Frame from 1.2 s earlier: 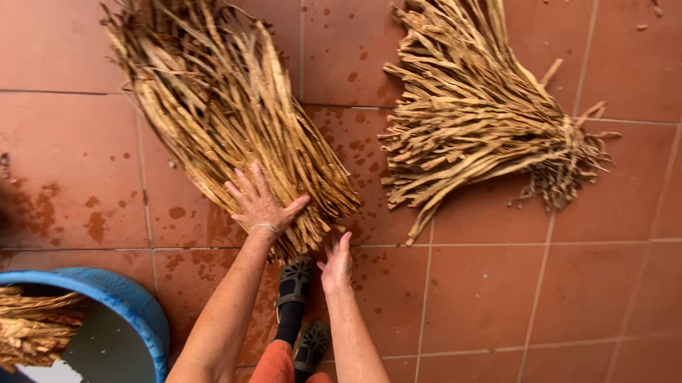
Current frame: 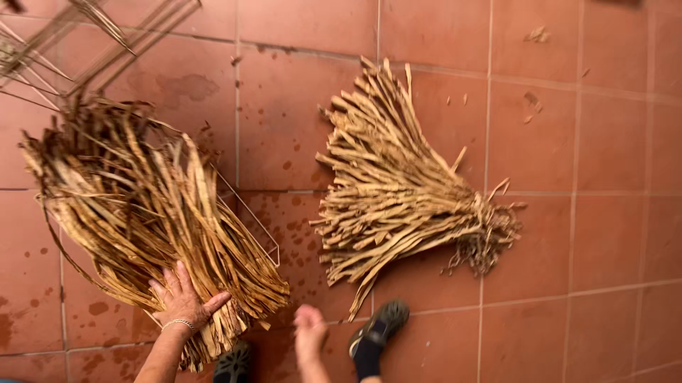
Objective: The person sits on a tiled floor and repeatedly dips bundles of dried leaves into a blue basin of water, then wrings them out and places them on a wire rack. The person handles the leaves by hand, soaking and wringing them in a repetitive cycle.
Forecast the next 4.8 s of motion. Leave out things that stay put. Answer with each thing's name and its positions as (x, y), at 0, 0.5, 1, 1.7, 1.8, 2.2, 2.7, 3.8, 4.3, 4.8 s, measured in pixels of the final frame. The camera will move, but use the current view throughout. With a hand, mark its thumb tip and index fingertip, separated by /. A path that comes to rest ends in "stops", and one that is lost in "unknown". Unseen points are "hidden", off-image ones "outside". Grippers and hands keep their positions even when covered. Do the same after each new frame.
tied bundle of pale dried leaves: (410, 191) (410, 191) (422, 197) (447, 254) (460, 263) (245, 179) (263, 192) (560, 261) (563, 300) (616, 332)
right hand: (301, 298)/(301, 289) (486, 222)/(494, 185) (473, 235)/(481, 218) (472, 290)/(476, 267) (496, 290)/(501, 272) (534, 353)/(539, 343) (455, 363)/(540, 224) (580, 329)/(538, 291) outside/(545, 362) outside/(587, 382)

